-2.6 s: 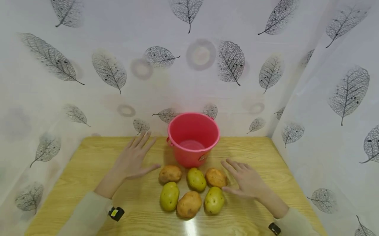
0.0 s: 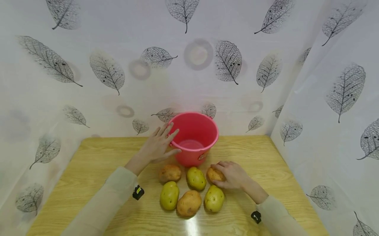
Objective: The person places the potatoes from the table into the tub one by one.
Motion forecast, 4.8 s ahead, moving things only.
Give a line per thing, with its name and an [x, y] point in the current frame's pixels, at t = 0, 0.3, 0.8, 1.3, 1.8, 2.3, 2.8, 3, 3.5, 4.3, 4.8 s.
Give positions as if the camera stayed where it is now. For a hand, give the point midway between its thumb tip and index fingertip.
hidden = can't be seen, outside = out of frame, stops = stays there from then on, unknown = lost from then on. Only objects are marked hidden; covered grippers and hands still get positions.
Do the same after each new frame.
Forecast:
brown potato: [216, 175] [218, 174] [221, 171] [221, 169] [218, 165] [215, 155] [211, 140] [209, 136] [205, 132] [197, 130] [196, 130]
right hand: [212, 174] [214, 174] [216, 171] [214, 169] [211, 164] [209, 155] [206, 141] [204, 137] [200, 132] [192, 131] [191, 131]

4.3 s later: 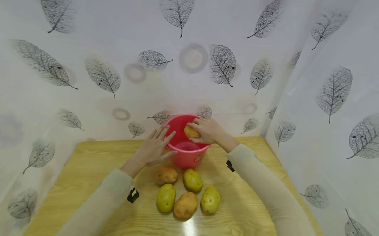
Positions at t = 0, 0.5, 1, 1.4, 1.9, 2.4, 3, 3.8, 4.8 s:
brown potato: [192, 131] [192, 131] [190, 133] [189, 147] stops
right hand: [188, 132] [187, 133] [186, 135] [185, 134] [187, 132] [190, 139] [196, 148] [200, 172] [205, 198]

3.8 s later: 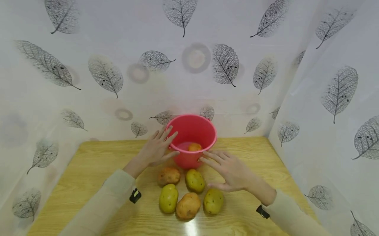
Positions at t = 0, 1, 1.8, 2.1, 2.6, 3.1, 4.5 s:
right hand: [203, 172] [208, 199] [208, 205] [208, 205] [208, 205] [208, 206] [211, 209]

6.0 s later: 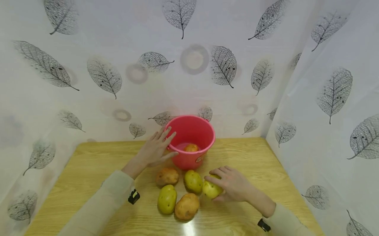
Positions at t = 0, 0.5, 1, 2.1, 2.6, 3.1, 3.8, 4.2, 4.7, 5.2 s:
yellow-green potato: [213, 187] [208, 175] [203, 163] [196, 138] [194, 131] [194, 131] [194, 133] [185, 144] stops
right hand: [208, 191] [202, 180] [195, 167] [191, 140] [189, 132] stops

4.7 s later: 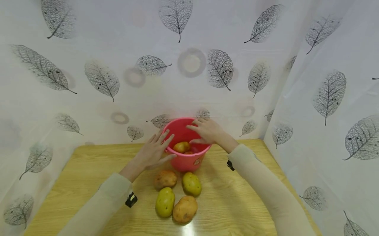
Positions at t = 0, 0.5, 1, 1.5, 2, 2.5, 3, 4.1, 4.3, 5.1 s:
right hand: [188, 135] [189, 135] [190, 138] [190, 146] [192, 156] [194, 165] [193, 177] [192, 186] [190, 186] [188, 187]

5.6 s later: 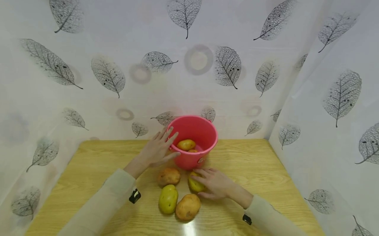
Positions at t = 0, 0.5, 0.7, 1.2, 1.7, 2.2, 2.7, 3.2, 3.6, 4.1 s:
yellow-green potato: [198, 182] [204, 184] [206, 185] [208, 186] [206, 188] [207, 188] [209, 188] [210, 183] [211, 179] [211, 174]
right hand: [194, 186] [199, 188] [201, 188] [200, 189] [199, 190] [201, 191] [202, 191] [205, 186] [205, 182] [204, 176]

